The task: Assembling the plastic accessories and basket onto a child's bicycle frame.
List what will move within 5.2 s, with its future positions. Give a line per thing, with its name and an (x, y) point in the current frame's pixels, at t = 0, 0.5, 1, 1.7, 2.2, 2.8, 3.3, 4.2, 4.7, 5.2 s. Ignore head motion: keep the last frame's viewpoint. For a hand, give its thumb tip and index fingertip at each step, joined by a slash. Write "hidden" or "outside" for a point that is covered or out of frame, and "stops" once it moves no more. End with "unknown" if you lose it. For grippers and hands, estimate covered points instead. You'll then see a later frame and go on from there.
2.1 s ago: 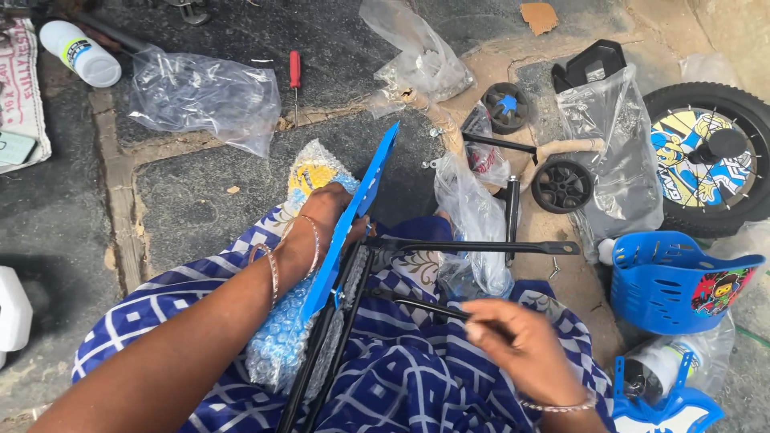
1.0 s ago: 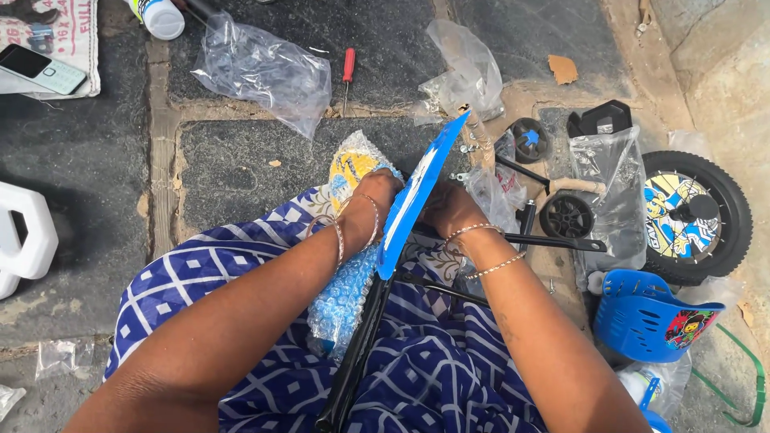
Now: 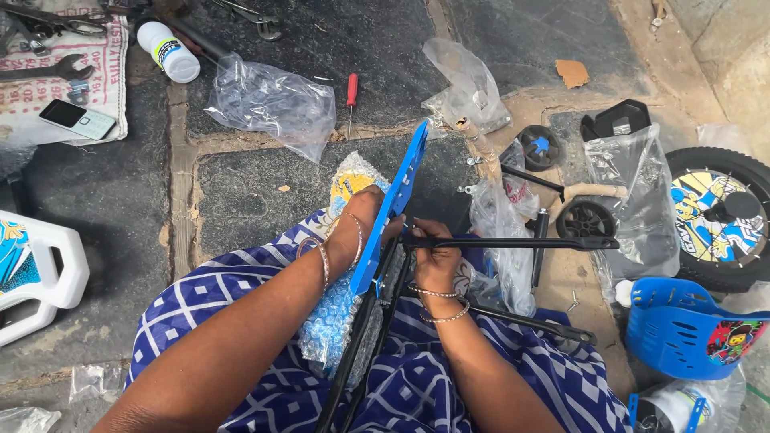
blue bat-shaped plastic backrest: (392, 204) (393, 212) (408, 219) (417, 220) (420, 221) (426, 216) (419, 216) (401, 217) (391, 215) (388, 211)
black metal carrier rack with struts: (383, 289) (384, 290) (388, 301) (384, 313) (380, 314) (386, 312) (385, 308) (388, 304) (386, 297) (385, 293)
bubble-wrapped yellow and blue seat: (339, 271) (338, 273) (345, 281) (350, 281) (354, 279) (360, 283) (356, 281) (347, 282) stops
left hand: (402, 220)/(386, 212) (403, 224)/(391, 217) (394, 231)/(396, 213) (399, 237)/(398, 216) (399, 233)/(402, 216) (407, 238)/(404, 216) (399, 235)/(403, 216) (393, 232)/(388, 212) (398, 225)/(389, 220) (400, 223)/(388, 220)
right hand: (414, 233)/(414, 223) (406, 236)/(406, 226) (411, 236)/(414, 230) (413, 235)/(414, 232) (415, 266)/(412, 257) (426, 249)/(415, 243) (416, 242)/(421, 236) (409, 235)/(415, 228) stops

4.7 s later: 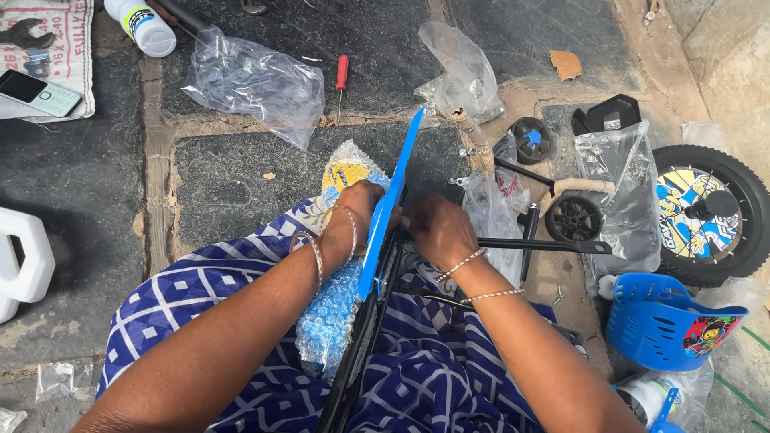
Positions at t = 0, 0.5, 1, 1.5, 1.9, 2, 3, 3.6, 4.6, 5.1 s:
blue bat-shaped plastic backrest: (390, 204) (387, 201) (382, 201) (374, 197) (299, 179) (272, 174) (238, 183) (246, 178) (304, 172) (302, 171)
black metal carrier rack with struts: (381, 289) (382, 285) (382, 286) (378, 282) (363, 264) (359, 254) (356, 232) (353, 220) (354, 229) (349, 230)
bubble-wrapped yellow and blue seat: (337, 274) (338, 273) (334, 273) (329, 279) (311, 285) (294, 275) (322, 214) (318, 207) (312, 260) (308, 261)
left hand: (396, 215)/(387, 210) (399, 214)/(386, 210) (401, 219)/(383, 212) (396, 212)/(383, 208) (357, 185)/(347, 181) (349, 181)/(341, 177) (328, 169)/(330, 170) (330, 158)/(335, 162) (342, 161)/(336, 168) (341, 160)/(338, 170)
right hand: (405, 222)/(412, 217) (407, 226)/(409, 221) (418, 226)/(405, 210) (432, 217)/(426, 206) (610, 256)/(601, 241) (651, 243)/(639, 238) (454, 119)/(455, 121) (448, 116)/(448, 115) (362, 149)/(361, 147) (369, 170)/(392, 170)

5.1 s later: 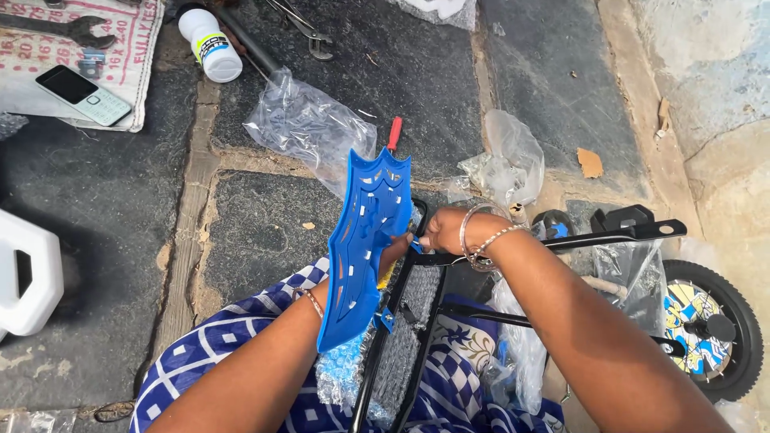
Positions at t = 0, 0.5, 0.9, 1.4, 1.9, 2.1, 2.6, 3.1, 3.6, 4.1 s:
blue bat-shaped plastic backrest: (367, 241) (384, 250) (363, 238) stops
bubble-wrapped yellow and blue seat: (359, 339) (377, 339) (360, 340) (357, 345) stops
right hand: (421, 244)/(443, 249) (422, 249)/(430, 243) (450, 218)/(437, 222) (458, 246)/(456, 234) (427, 240)/(431, 228) (421, 243)/(433, 218) (417, 242)/(422, 226) (415, 239)/(416, 232) (415, 238)/(417, 234) (420, 241)/(423, 234)

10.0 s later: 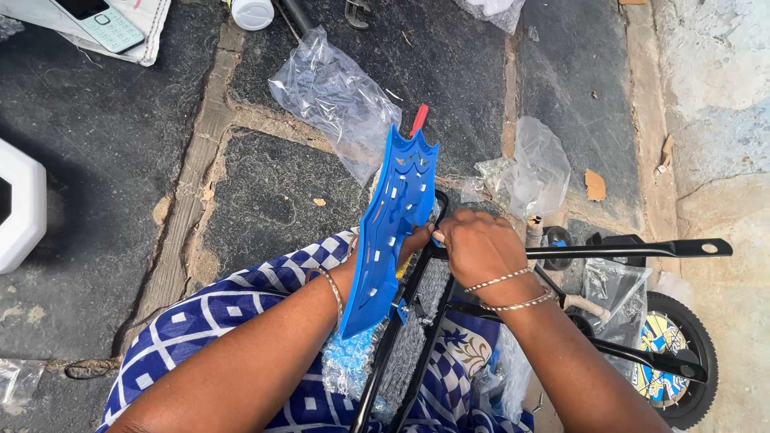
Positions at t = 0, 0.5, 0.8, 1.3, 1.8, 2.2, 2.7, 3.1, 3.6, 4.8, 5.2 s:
left hand: (432, 232)/(426, 232) (432, 230)/(424, 236) (435, 230)/(428, 229) (435, 229)/(428, 226) (435, 231)/(428, 227) (431, 231)/(425, 227) (433, 231)/(428, 232) (430, 230)/(424, 232) (431, 230)/(423, 234) (440, 234)/(439, 225) (441, 233)/(439, 222)
right hand: (445, 235)/(447, 235) (439, 234)/(448, 238) (448, 229)/(456, 234) (452, 267)/(457, 221) (444, 276)/(446, 226) (443, 275)/(441, 229) (452, 266)/(437, 229) (457, 264)/(443, 233) (456, 236)/(448, 233) (454, 237)/(458, 237) (448, 229)/(451, 235)

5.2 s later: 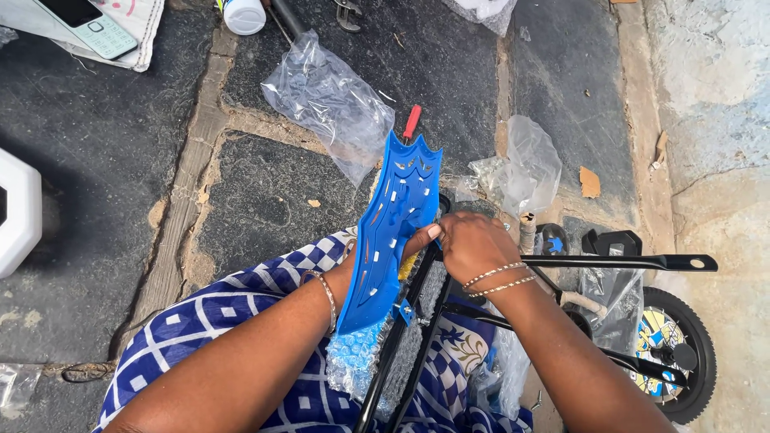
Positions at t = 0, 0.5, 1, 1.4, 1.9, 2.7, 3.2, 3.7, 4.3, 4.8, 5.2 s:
blue bat-shaped plastic backrest: (391, 226) (393, 227) (386, 225) (389, 225) (390, 228) (390, 228) (486, 251) (523, 263) (552, 288) (596, 377) (610, 395)
black metal carrier rack with struts: (417, 309) (420, 309) (418, 309) (419, 307) (420, 311) (421, 310) (462, 331) (455, 339) (524, 416) outside (543, 403)
bubble-wrapped yellow and blue seat: (363, 333) (366, 331) (364, 331) (366, 329) (367, 331) (370, 330) (422, 291) (438, 286) (447, 352) (467, 386) (474, 385)
left hand: (437, 233)/(434, 223) (439, 233)/(436, 228) (435, 233)/(429, 226) (436, 231)/(434, 228) (440, 240)/(430, 237) (443, 242)/(432, 232) (450, 281)/(458, 258) (415, 272)/(424, 249) (405, 261)/(375, 221) (418, 310)/(407, 250) (421, 322)/(422, 270)
right hand: (444, 229)/(447, 235) (446, 240)/(455, 239) (445, 235)/(452, 233) (448, 234)/(451, 232) (452, 239)/(451, 238) (452, 236)/(453, 238) (480, 370)/(487, 330) (491, 427)/(483, 381) outside outside outside/(643, 426)

